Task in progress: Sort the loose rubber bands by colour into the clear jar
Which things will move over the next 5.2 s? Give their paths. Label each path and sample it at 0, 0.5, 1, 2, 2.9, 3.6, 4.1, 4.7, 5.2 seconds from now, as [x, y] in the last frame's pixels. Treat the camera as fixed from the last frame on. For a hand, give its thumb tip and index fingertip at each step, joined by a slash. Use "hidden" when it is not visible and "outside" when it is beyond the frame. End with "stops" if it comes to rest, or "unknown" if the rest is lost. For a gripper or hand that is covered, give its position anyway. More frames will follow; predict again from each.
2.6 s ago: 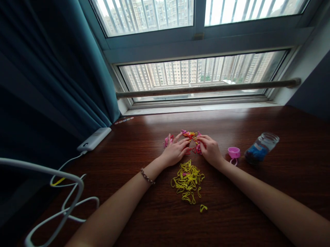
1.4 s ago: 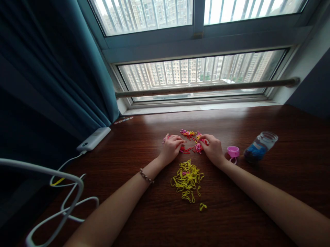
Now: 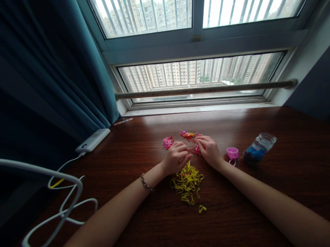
left hand: [190, 156]/[187, 160] [186, 146]/[189, 138] [181, 143]/[182, 141] [189, 156]/[189, 156] [188, 149]/[190, 143] [184, 148]/[185, 153] [186, 152]/[180, 155] [185, 166]/[186, 168] [178, 142]/[177, 144]
right hand: [198, 142]/[194, 142] [183, 175]/[176, 172] [204, 140]/[199, 138] [202, 140]/[201, 140] [194, 148]/[192, 149] [203, 138]/[199, 137] [201, 142]/[198, 138] [207, 137]/[203, 133] [188, 143]/[186, 136]

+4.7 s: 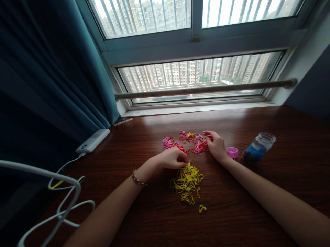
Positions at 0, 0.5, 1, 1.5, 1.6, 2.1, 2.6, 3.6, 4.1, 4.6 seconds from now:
left hand: [185, 166]/[186, 168] [178, 142]/[177, 144] [177, 143]/[181, 138] [174, 145]/[181, 146] [174, 144]/[180, 145] [173, 140]/[173, 139] [174, 140]/[175, 139] [173, 137]/[175, 138] [191, 161]/[190, 162] [190, 157]/[187, 163]
right hand: [207, 137]/[203, 133] [188, 143]/[185, 136] [181, 149]/[178, 150] [192, 138]/[190, 136] [193, 136]/[191, 136] [185, 157]/[183, 151] [209, 131]/[205, 134] [204, 138]/[203, 135] [203, 137]/[204, 133] [203, 136]/[202, 135]

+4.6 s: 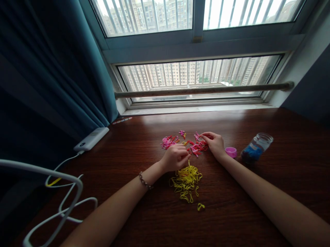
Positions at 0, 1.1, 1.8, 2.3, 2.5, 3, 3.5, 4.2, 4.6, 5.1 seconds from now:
yellow rubber band: hidden hidden hidden hidden [183, 145] [177, 140] [185, 154] [186, 161] stops
left hand: [190, 156]/[187, 162] [180, 144]/[180, 144] [188, 156]/[188, 160] [185, 148]/[188, 148] [182, 146]/[183, 146] [177, 139]/[176, 138] [184, 150]/[184, 157] [181, 145]/[182, 144] [187, 149]/[186, 146] [186, 147]/[188, 142]
right hand: [202, 136]/[201, 136] [202, 135]/[201, 134] [192, 137]/[186, 135] [194, 134]/[189, 133] [198, 138]/[196, 136] [194, 142]/[192, 141] [196, 139]/[194, 143] [193, 143]/[191, 143] [190, 147]/[188, 148] [192, 146]/[190, 146]

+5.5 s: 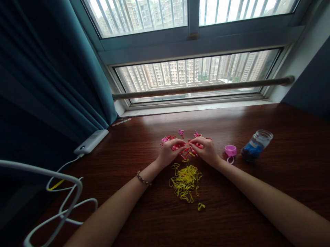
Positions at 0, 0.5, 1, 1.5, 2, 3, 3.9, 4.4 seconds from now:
left hand: [185, 148]/[186, 146] [184, 158]/[185, 157] [182, 147]/[179, 144] [176, 155]/[176, 137] [179, 134]/[180, 131] [170, 149]/[170, 146] stops
right hand: [190, 144]/[189, 146] [191, 149]/[189, 145] [191, 160]/[185, 162] [191, 151]/[194, 137] [187, 130]/[185, 130] [200, 143]/[199, 142] [202, 142]/[198, 141] [200, 148]/[199, 147]

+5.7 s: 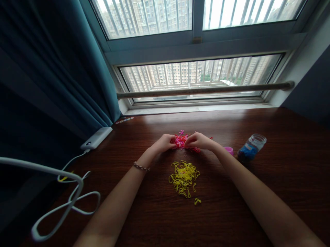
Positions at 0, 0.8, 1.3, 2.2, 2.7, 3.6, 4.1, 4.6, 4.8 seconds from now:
left hand: [178, 146]/[176, 145] [179, 137]/[180, 136] [171, 134]/[170, 131] [182, 146]/[187, 146] [178, 139]/[179, 138] [174, 134]/[173, 131] [180, 147]/[181, 138] [173, 131]/[174, 131] [171, 130]/[173, 130]
right hand: [188, 147]/[185, 147] [188, 138]/[186, 136] [195, 133]/[191, 132] [204, 135]/[204, 135] [201, 134]/[200, 135] [187, 144]/[186, 146] [193, 136]/[189, 134] [193, 131]/[191, 130] [194, 129]/[192, 128]

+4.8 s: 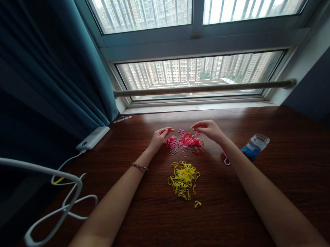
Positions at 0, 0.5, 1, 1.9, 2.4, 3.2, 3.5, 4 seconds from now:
left hand: [170, 130]/[172, 129] [163, 134]/[167, 129] [165, 135]/[168, 136] [171, 138]/[175, 132] [176, 144]/[178, 142] [169, 136]/[171, 128] [168, 135]/[170, 141] [163, 129]/[164, 133]
right hand: [194, 129]/[192, 128] [192, 150]/[194, 142] [196, 138]/[197, 140] [187, 135]/[184, 136] [188, 139]/[187, 142] [194, 130]/[193, 136] [185, 138]/[185, 148] [207, 113]/[195, 123]

